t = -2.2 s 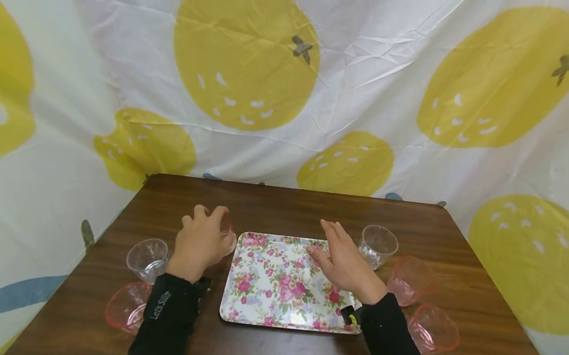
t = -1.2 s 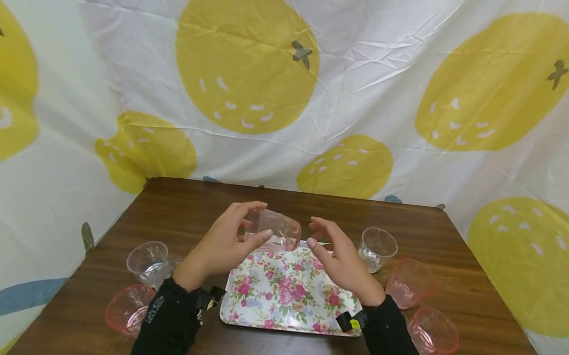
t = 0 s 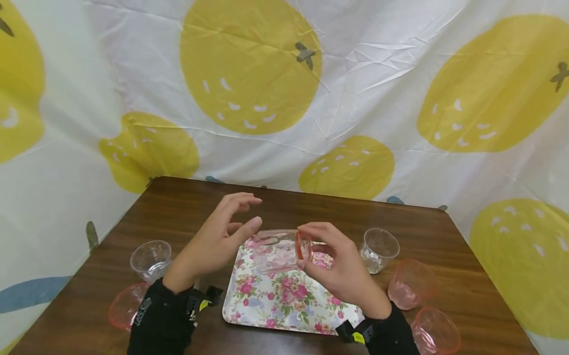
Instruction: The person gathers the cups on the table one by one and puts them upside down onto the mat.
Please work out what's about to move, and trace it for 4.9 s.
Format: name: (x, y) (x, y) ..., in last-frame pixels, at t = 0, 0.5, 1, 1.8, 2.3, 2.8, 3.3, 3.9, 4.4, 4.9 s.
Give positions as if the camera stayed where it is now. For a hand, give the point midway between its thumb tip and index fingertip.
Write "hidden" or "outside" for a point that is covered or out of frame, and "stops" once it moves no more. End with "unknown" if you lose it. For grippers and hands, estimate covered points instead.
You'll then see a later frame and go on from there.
pink translucent cup: (281, 250) (258, 286) (250, 294) (247, 297) (256, 299) stops
clear plastic cup: (379, 249) (379, 249) (379, 249) (379, 249) (379, 249) (379, 249) (379, 249) (371, 250) (369, 239) (359, 235)
left hand: (259, 210) (249, 207) (247, 208) (248, 210) (251, 212) (251, 213) (252, 215) (254, 217) (255, 218) (259, 218)
right hand: (293, 240) (263, 270) (253, 277) (245, 276) (272, 252) (336, 220) (360, 233) (361, 236) (361, 225) (354, 222)

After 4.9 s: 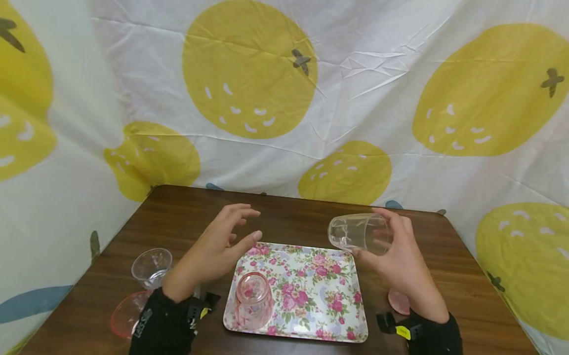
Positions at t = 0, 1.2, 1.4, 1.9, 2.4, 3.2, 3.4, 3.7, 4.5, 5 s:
clear plastic cup: (359, 234) (318, 238) (315, 239) (314, 239) (313, 239) (309, 252) (306, 260) (303, 277) (303, 302) (304, 304)
left hand: (258, 221) (285, 230) (286, 231) (286, 233) (285, 232) (294, 249) (296, 256) (300, 268) (299, 293) (299, 292)
right hand: (354, 224) (320, 237) (318, 238) (317, 239) (318, 236) (354, 213) (356, 211) stops

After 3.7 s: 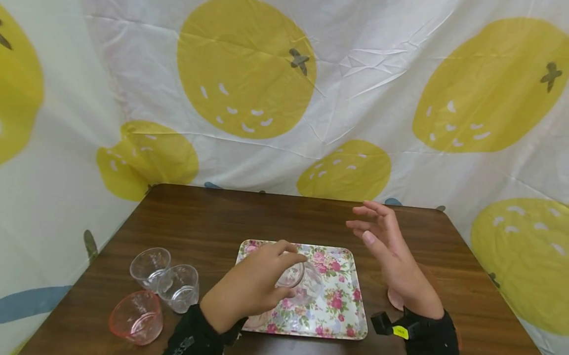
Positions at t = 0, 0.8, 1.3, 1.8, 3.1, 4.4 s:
clear plastic cup: (298, 281) (300, 303) (300, 304) (300, 305) (293, 304) (293, 304)
large pink translucent cup: (397, 299) (397, 299) (397, 299) (397, 299) (403, 288) (403, 248)
left hand: (297, 269) (297, 293) (297, 292) (298, 289) (281, 242) (279, 240)
right hand: (353, 214) (353, 213) (354, 213) (373, 215) (388, 264) (394, 233)

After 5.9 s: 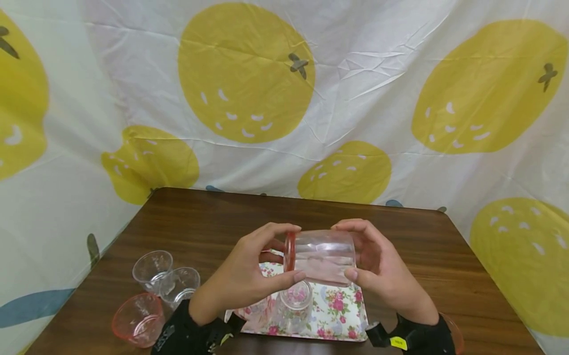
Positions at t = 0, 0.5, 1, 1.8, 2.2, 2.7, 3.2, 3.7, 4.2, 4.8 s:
large pink translucent cup: (320, 257) (321, 256) (322, 260) (333, 283) (339, 293) (339, 305) (339, 311) (341, 312) (339, 311) (335, 308)
left hand: (297, 247) (296, 246) (303, 250) (330, 271) (336, 280) (339, 291) (339, 297) (339, 296) (342, 292) (306, 241)
right hand: (332, 241) (333, 239) (359, 220) (384, 212) (384, 214) (386, 214) (388, 214) (389, 213) (388, 212) (401, 232)

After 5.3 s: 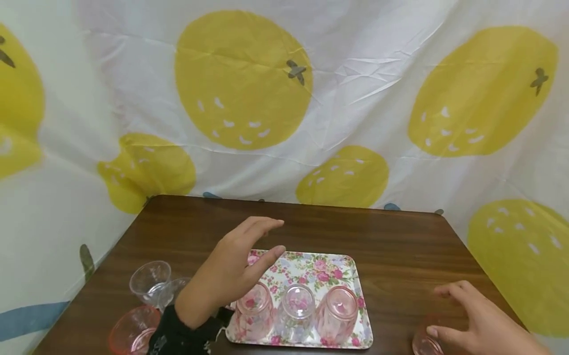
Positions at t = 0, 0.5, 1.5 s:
small pink translucent cup: (433, 339) (432, 333) (425, 292)
left hand: (280, 233) (263, 228) (260, 227)
right hand: (414, 300) (414, 314) (416, 285)

